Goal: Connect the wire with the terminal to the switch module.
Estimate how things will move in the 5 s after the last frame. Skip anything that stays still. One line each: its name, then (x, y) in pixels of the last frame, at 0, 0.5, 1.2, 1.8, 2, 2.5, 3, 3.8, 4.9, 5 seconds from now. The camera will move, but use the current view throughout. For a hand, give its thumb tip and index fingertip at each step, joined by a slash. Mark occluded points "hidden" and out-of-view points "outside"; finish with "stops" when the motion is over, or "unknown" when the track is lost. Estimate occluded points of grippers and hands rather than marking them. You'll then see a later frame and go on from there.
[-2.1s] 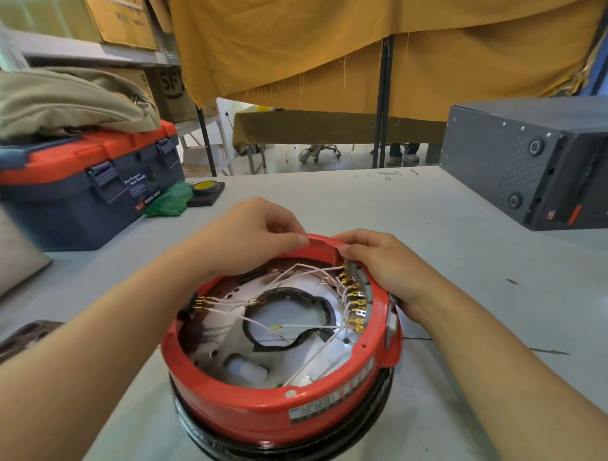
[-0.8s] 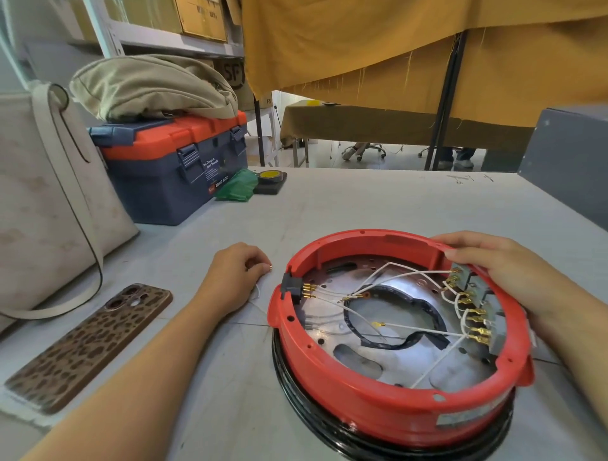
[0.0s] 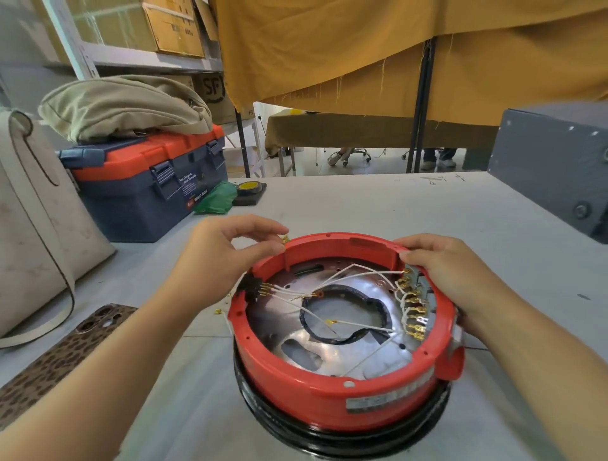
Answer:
red and black round cooker base with switch module: (344, 333) (332, 329) (329, 328) (329, 329) (329, 329) (328, 328) (329, 329) (344, 313) stops
short white wire with brass terminals: (283, 240) (390, 277) (394, 292) (397, 294) (398, 295) (398, 294) (401, 288) (377, 272) stops
short white wire with brass terminals: (225, 319) (225, 319) (225, 319) (225, 319) (225, 319) (225, 319) (225, 319) (225, 319) (232, 293) (228, 288)
left hand: (282, 244)/(289, 231) (393, 269)/(392, 270) (398, 281)/(401, 282) (399, 280)/(404, 286) (399, 279)/(404, 285) (401, 277)/(402, 285) (404, 278)/(406, 282) (232, 259)/(245, 251) (242, 296)/(239, 301) (235, 291)/(234, 298)
right hand: (400, 257)/(383, 248) (399, 257)/(384, 249) (398, 256)/(384, 248) (400, 240)/(383, 253) (413, 208)/(389, 223) (428, 200)/(387, 217) (400, 254)/(384, 231) (407, 253)/(393, 238) (406, 247)/(396, 240) (407, 248)/(396, 241)

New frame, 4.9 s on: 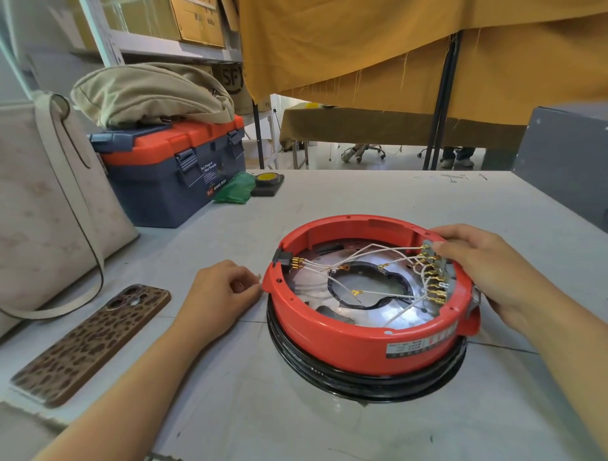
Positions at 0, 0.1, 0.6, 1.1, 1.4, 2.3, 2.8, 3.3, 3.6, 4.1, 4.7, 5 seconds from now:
red and black round cooker base with switch module: (369, 302) (368, 302) (367, 302) (357, 301) (356, 299) (349, 299) stops
short white wire with brass terminals: (257, 278) (253, 274) (245, 274) (368, 265) (414, 268) (420, 278) (426, 278) stops
left hand: (263, 284)/(260, 288) (257, 278)/(255, 285) (250, 245)/(258, 235) (371, 249)/(379, 249) (410, 256)/(418, 258) (424, 260)/(424, 268) (429, 263)/(433, 270) stops
right hand: (431, 242)/(421, 235) (432, 243)/(420, 236) (432, 243)/(420, 236) (429, 237)/(436, 223) (428, 236)/(433, 224) (429, 235)/(428, 223) (429, 236)/(422, 232) stops

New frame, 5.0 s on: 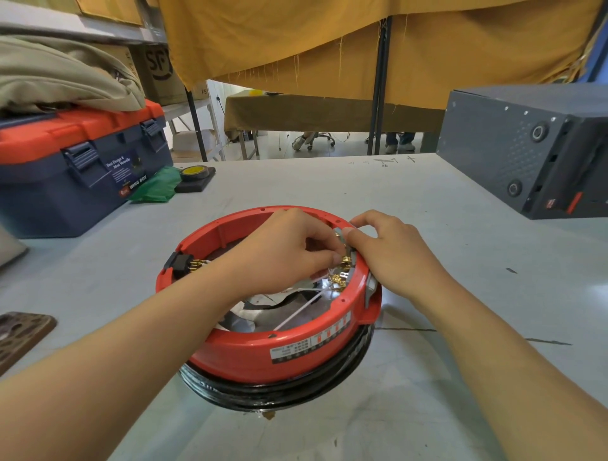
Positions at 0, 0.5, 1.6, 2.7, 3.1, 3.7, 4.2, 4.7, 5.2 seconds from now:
left hand: (340, 255)/(348, 262) (336, 257)/(338, 257) (337, 272)/(339, 273) (335, 271)/(336, 277) (334, 270)/(334, 278) (339, 272)/(338, 278) (343, 272)/(342, 280) (337, 261)/(342, 265) (274, 230)/(275, 211)

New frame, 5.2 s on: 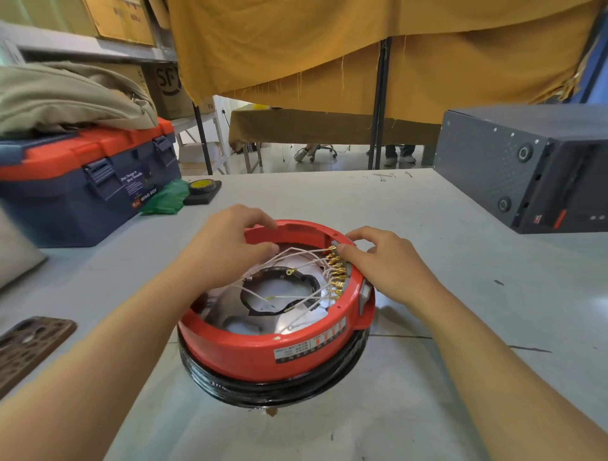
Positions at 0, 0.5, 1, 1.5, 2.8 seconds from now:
red and black round cooker base with switch module: (276, 306) (281, 301) (277, 249) (304, 209) (300, 266)
left hand: (278, 242)/(279, 225) (210, 251)/(221, 242) (191, 232)/(196, 216) (259, 252)/(264, 246) (209, 236)/(224, 245)
right hand: (333, 239)/(336, 236) (342, 232)/(345, 253) (346, 175)/(357, 171) (323, 147)/(318, 160) (369, 252)/(359, 216)

